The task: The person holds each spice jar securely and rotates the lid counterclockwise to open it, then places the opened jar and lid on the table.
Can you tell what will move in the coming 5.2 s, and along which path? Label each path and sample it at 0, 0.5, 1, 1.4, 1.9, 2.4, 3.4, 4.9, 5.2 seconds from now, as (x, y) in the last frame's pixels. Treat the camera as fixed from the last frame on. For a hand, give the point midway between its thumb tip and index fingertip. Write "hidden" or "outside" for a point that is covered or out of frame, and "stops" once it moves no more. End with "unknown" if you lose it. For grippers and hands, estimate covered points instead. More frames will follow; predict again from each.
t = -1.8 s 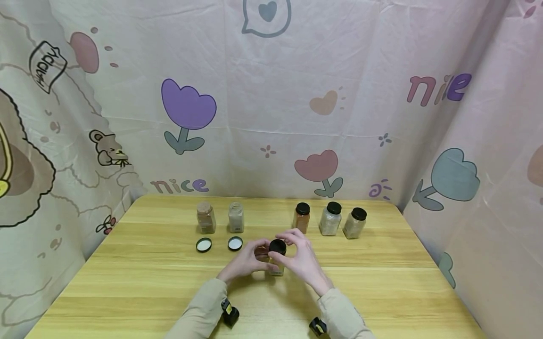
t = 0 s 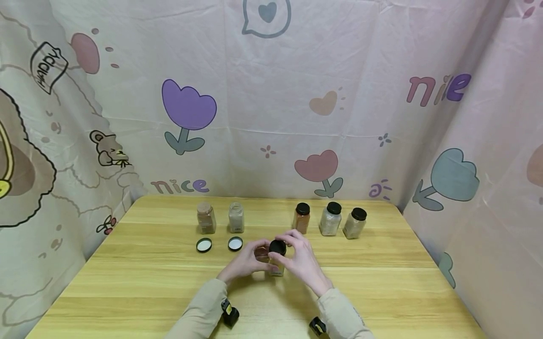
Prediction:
glass jar of yellow spice: (277, 264) (277, 264) (277, 264) (277, 264) (277, 264) (277, 264) (277, 262) (276, 257) (274, 252)
black lid of yellow spice jar: (277, 248) (277, 248) (278, 248) (278, 248) (278, 248) (278, 247) (278, 247) (289, 241) (288, 244)
right hand: (267, 250) (266, 249) (267, 248) (266, 248) (268, 248) (265, 249) (266, 250) (281, 241) (281, 245)

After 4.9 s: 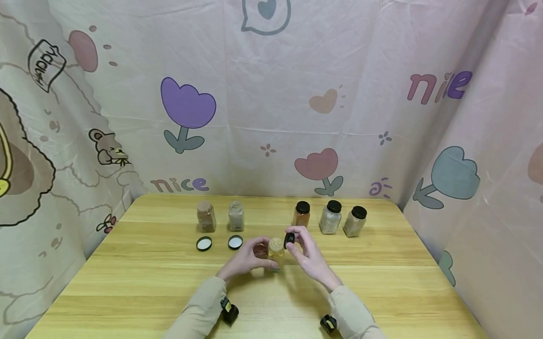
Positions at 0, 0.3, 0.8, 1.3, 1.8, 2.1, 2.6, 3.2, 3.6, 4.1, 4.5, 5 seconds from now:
glass jar of yellow spice: (276, 255) (274, 250) (272, 239) (271, 228) (270, 222) (269, 219) stops
black lid of yellow spice jar: (289, 240) (287, 243) (285, 247) (283, 251) (281, 252) (279, 251) (274, 246) (271, 244) stops
left hand: (272, 257) (270, 253) (267, 238) (264, 227) (264, 221) (263, 219) (262, 215) (254, 216) stops
right hand: (281, 240) (281, 244) (278, 249) (276, 254) (275, 254) (272, 252) (268, 248) (265, 247) (263, 245) (266, 245) (269, 241) (281, 231)

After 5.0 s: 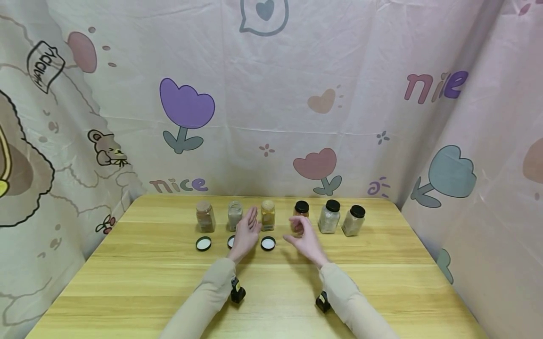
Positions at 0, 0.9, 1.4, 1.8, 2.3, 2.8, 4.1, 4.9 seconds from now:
glass jar of red spice: (300, 219) (300, 219) (301, 219) (301, 222) (298, 232) (294, 244) (280, 263) (280, 265)
black lid of red spice jar: (301, 206) (301, 206) (302, 207) (302, 209) (299, 219) (295, 232) (281, 249) (281, 250)
left hand: (251, 216) (251, 219) (251, 221) (254, 226) (262, 233) (269, 237) (280, 250) (282, 251)
right hand: (281, 230) (296, 212) (294, 213) (293, 217) (290, 228) (286, 241) (272, 260) (272, 262)

